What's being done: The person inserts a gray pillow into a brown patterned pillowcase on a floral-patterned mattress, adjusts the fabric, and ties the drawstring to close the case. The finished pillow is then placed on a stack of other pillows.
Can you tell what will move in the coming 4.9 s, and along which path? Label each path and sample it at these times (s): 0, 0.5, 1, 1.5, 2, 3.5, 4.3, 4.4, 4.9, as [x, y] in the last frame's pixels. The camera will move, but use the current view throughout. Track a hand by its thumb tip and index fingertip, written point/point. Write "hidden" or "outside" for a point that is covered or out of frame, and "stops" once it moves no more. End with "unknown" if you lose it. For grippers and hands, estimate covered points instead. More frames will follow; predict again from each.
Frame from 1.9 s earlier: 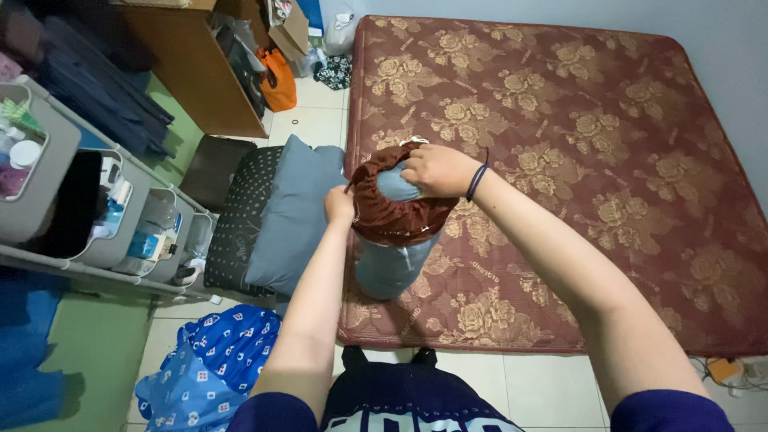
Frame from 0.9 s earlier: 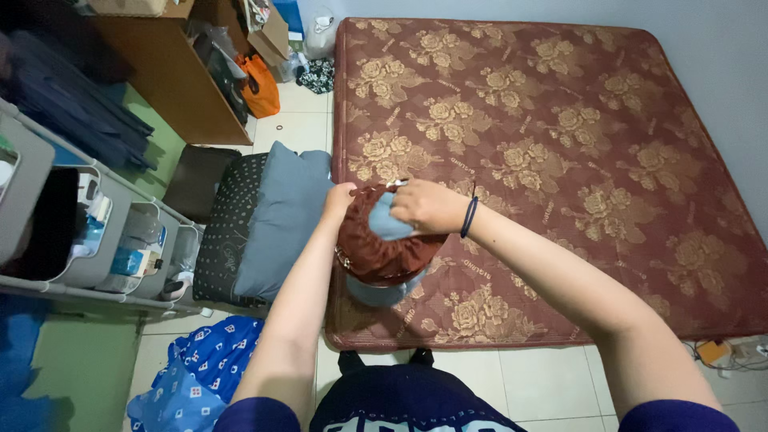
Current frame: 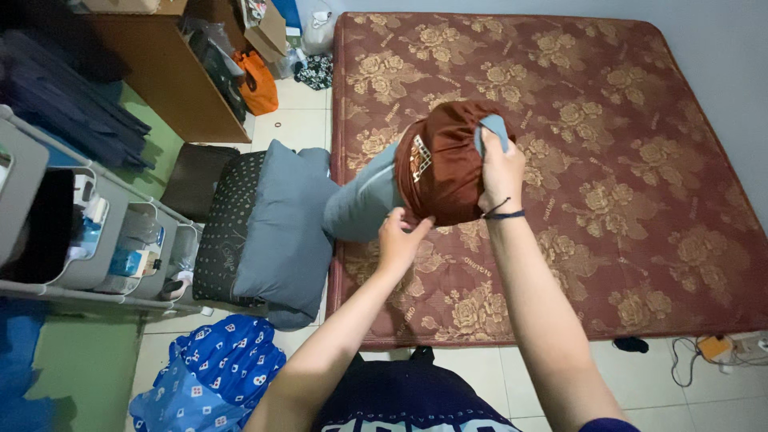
gray bolster pillow: [402, 188] [407, 212] [403, 213] [401, 216] [395, 226] [388, 238] [394, 227] stops
brown patterned pillowcase: [449, 163] [458, 205] [440, 214] [435, 218] [425, 236] [394, 259] [408, 239] [410, 239] [419, 235]
left hand: [430, 220]/[413, 219] [424, 221]/[414, 221] [395, 217]/[395, 217] [389, 218]/[387, 208] [422, 196]/[400, 207] [419, 222]/[402, 223] [371, 226]/[371, 234] [375, 229]/[376, 240] [379, 223]/[382, 235]
right hand: [487, 129]/[479, 136] [494, 184]/[485, 189] [471, 202]/[464, 216] [463, 206]/[465, 220] [438, 234]/[451, 241] [422, 277]/[424, 273] [427, 257]/[438, 236] [424, 254]/[433, 233] [411, 256]/[426, 223]

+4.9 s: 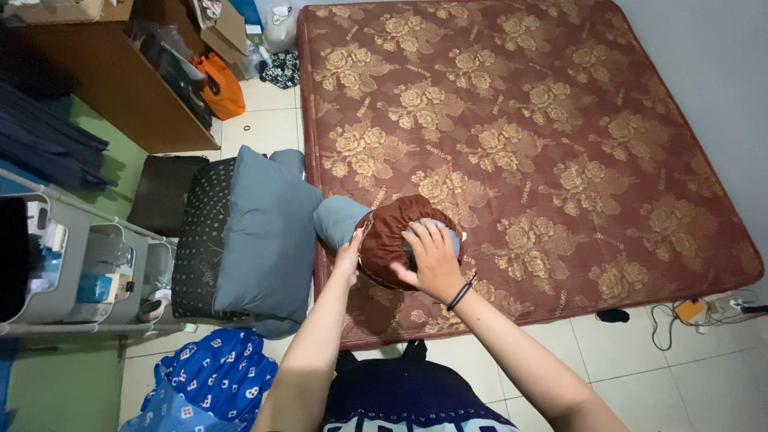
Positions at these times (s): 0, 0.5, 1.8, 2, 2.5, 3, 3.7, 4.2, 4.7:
gray bolster pillow: [379, 234] [388, 238] [404, 247] [405, 247] [401, 246] [401, 249] [397, 252] [388, 251] [380, 254]
brown patterned pillowcase: [401, 240] [416, 245] [451, 242] [454, 244] [449, 241] [436, 249] [430, 251] [415, 254] [418, 256]
left hand: [359, 230]/[364, 240] [372, 233]/[377, 235] [409, 257]/[398, 260] [417, 268]/[405, 266] [392, 256]/[398, 253] [367, 241]/[364, 245] [387, 250]/[382, 246] [369, 254]/[364, 247] [368, 247]/[368, 242]
right hand: [394, 265]/[407, 231] [423, 257]/[433, 244] [499, 207]/[489, 209] [503, 211]/[493, 211] [499, 209]/[493, 209] [499, 217]/[493, 223] [480, 216]/[473, 214] [454, 231]/[453, 232] [443, 260]/[462, 250]

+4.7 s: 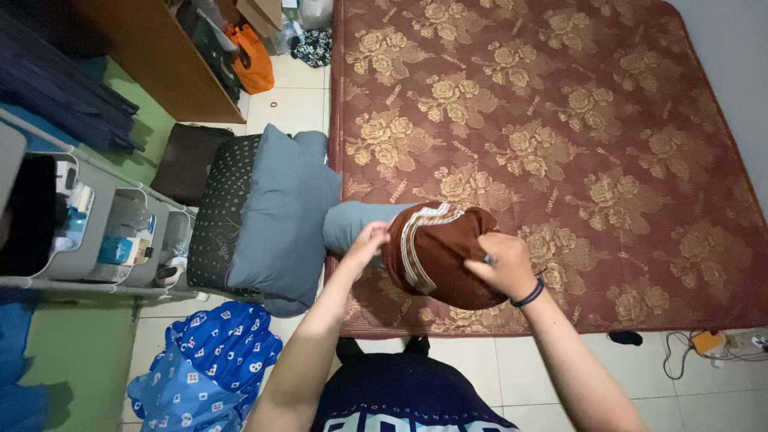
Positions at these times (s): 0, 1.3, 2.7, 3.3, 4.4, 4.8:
gray bolster pillow: [402, 246] [409, 266] [411, 273] [414, 267] [412, 268] [403, 270]
brown patterned pillowcase: [440, 253] [432, 280] [442, 288] [450, 277] [426, 276] [418, 279]
left hand: [387, 237]/[387, 231] [372, 220]/[365, 232] [410, 243]/[403, 240] [418, 236]/[413, 236] [366, 223]/[354, 229] [353, 235]/[355, 232]
right hand: [466, 261]/[486, 253] [467, 337]/[469, 329] [438, 297]/[469, 259] [494, 267]/[499, 275] [486, 322]/[514, 326] [476, 298]/[491, 303]

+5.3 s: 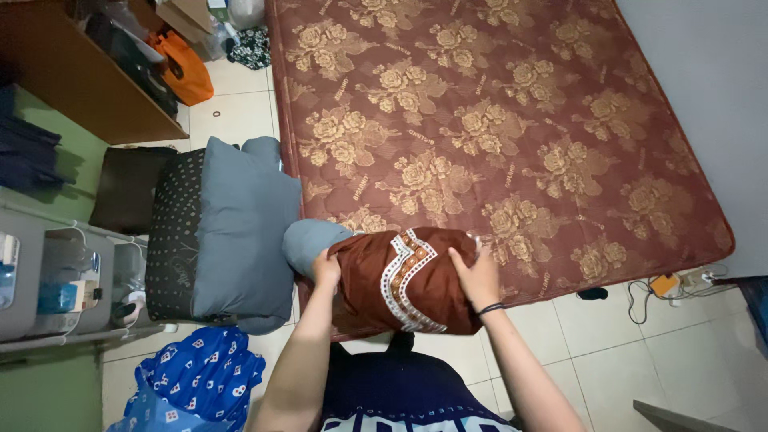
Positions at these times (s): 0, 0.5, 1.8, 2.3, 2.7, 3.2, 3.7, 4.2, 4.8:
gray bolster pillow: [378, 271] [393, 264] [414, 268] [417, 252] [410, 260] [411, 267] [410, 269] [387, 226] [381, 197]
brown patterned pillowcase: [403, 280] [426, 275] [431, 273] [437, 254] [425, 266] [430, 277] [428, 275] [396, 222] [391, 185]
left hand: [334, 248]/[338, 245] [366, 244]/[359, 230] [379, 234]/[375, 236] [378, 266]/[380, 256] [359, 244]/[356, 228] [366, 241]/[369, 244] [368, 229]/[360, 232] [327, 228]/[321, 234] [336, 198]/[335, 207]
right hand: [452, 251]/[470, 247] [456, 285]/[468, 276] [447, 290]/[468, 280] [456, 229]/[467, 226] [429, 286]/[452, 278] [438, 309]/[465, 300] [447, 315]/[466, 308] [444, 207]/[463, 190] [414, 149]/[424, 140]

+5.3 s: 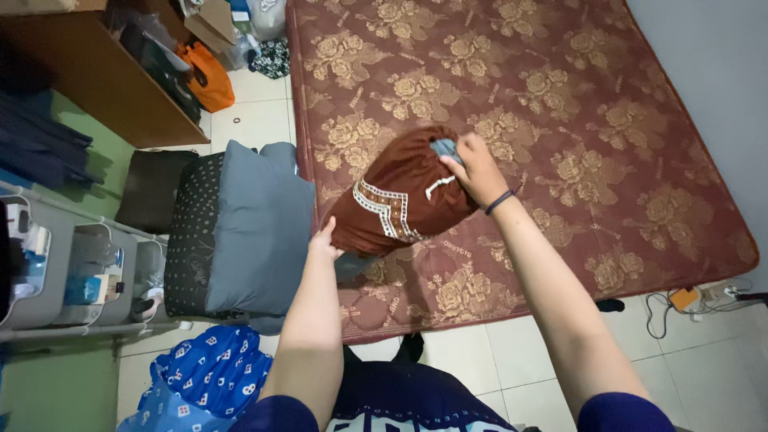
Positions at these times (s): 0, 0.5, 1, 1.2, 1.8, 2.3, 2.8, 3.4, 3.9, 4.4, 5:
gray bolster pillow: [394, 202] [389, 205] [396, 211] [394, 216] [406, 219] [407, 244] [433, 221] [423, 195] [408, 220] [408, 228] [444, 255]
brown patterned pillowcase: [403, 193] [397, 199] [406, 205] [406, 210] [427, 208] [429, 242] [466, 213] [487, 196] [455, 229] [449, 234] [467, 242]
left hand: [335, 213]/[333, 220] [346, 209]/[354, 214] [339, 211]/[352, 216] [333, 215]/[336, 216] [353, 218]/[348, 222] [359, 230]/[356, 231] [391, 202]/[380, 213] [389, 172]/[382, 180] [334, 176]/[331, 180] [332, 185]/[323, 190] [385, 275]/[402, 213]
right hand: [443, 161]/[455, 154] [427, 165]/[438, 155] [417, 179]/[428, 175] [432, 188]/[446, 184] [399, 230]/[385, 187] [407, 242]/[411, 230] [434, 218]/[438, 210] [469, 182]/[485, 178] [481, 225]/[497, 221] [467, 240]/[479, 231] [444, 255]/[448, 252]

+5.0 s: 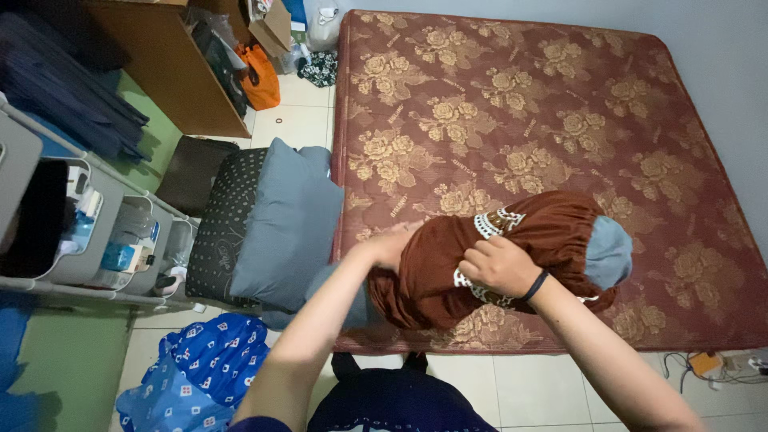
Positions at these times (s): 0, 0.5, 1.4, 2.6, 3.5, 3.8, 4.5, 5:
gray bolster pillow: [468, 270] [458, 272] [395, 234] [394, 236] [478, 245] [468, 250] [443, 251] [417, 255]
brown patterned pillowcase: [492, 260] [482, 262] [469, 252] [456, 268] [504, 238] [504, 239] [474, 243] [451, 250]
left hand: [406, 281]/[430, 224] [409, 268]/[409, 260] [391, 231]/[393, 226] [384, 239]/[389, 234] [420, 227]/[414, 235] [404, 227]/[411, 228] [345, 226]/[352, 227] [324, 230]/[330, 234]
right hand: [469, 268]/[473, 267] [466, 284]/[467, 280] [455, 208]/[469, 196] [446, 226]/[455, 243] [446, 223]/[471, 232] [454, 227]/[482, 234] [471, 242]/[498, 245] [481, 241]/[504, 248]

